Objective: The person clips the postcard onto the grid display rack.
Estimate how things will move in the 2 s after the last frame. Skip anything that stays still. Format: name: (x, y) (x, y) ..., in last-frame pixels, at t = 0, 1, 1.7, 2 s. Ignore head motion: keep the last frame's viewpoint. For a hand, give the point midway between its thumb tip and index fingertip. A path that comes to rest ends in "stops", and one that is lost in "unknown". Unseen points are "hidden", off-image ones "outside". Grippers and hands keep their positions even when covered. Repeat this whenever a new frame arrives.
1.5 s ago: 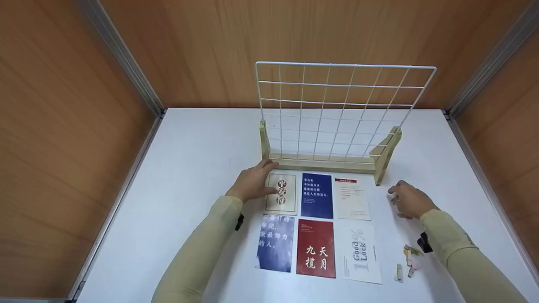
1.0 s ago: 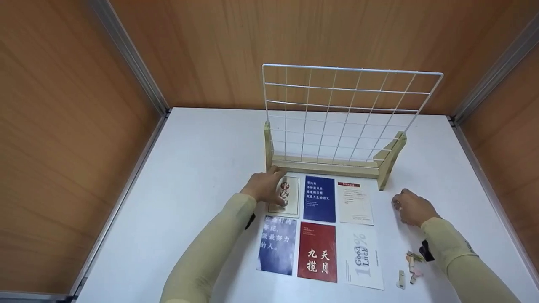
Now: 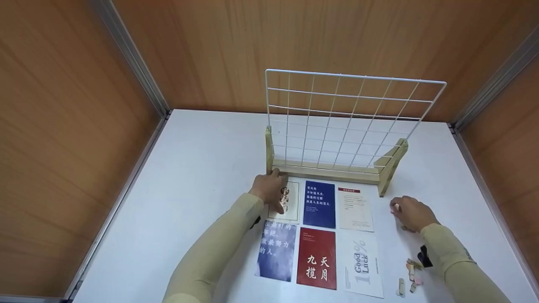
left hand: (281, 197) (279, 184) stops

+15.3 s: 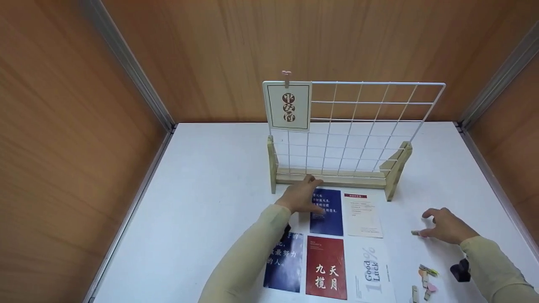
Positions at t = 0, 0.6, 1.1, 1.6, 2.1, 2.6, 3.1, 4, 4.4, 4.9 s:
navy postcard with small white text: (327, 212) (327, 212) (327, 212) (328, 212) (328, 211) (328, 209) (329, 207) (329, 212) (334, 207) (338, 183)
wooden clip with bright pink heart: (418, 233) (421, 232) (420, 231) (419, 232) (417, 231) (417, 226) (418, 220) (420, 217) stops
left hand: (321, 197) (320, 204) (322, 202) (320, 200) (320, 193) (320, 190) (320, 188) (323, 193) (326, 190) (331, 169)
right hand: (418, 227) (419, 233) (418, 234) (415, 234) (418, 236) (419, 232) (416, 222) (416, 216) stops

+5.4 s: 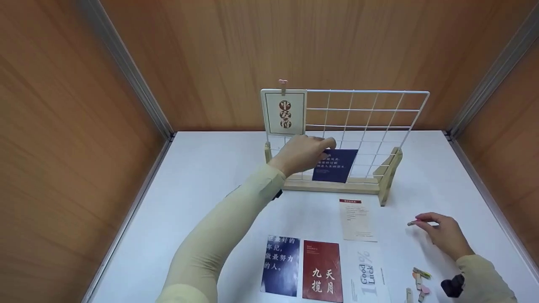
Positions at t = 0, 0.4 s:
navy postcard with small white text: (334, 166) (337, 148)
left hand: (327, 152) (328, 137)

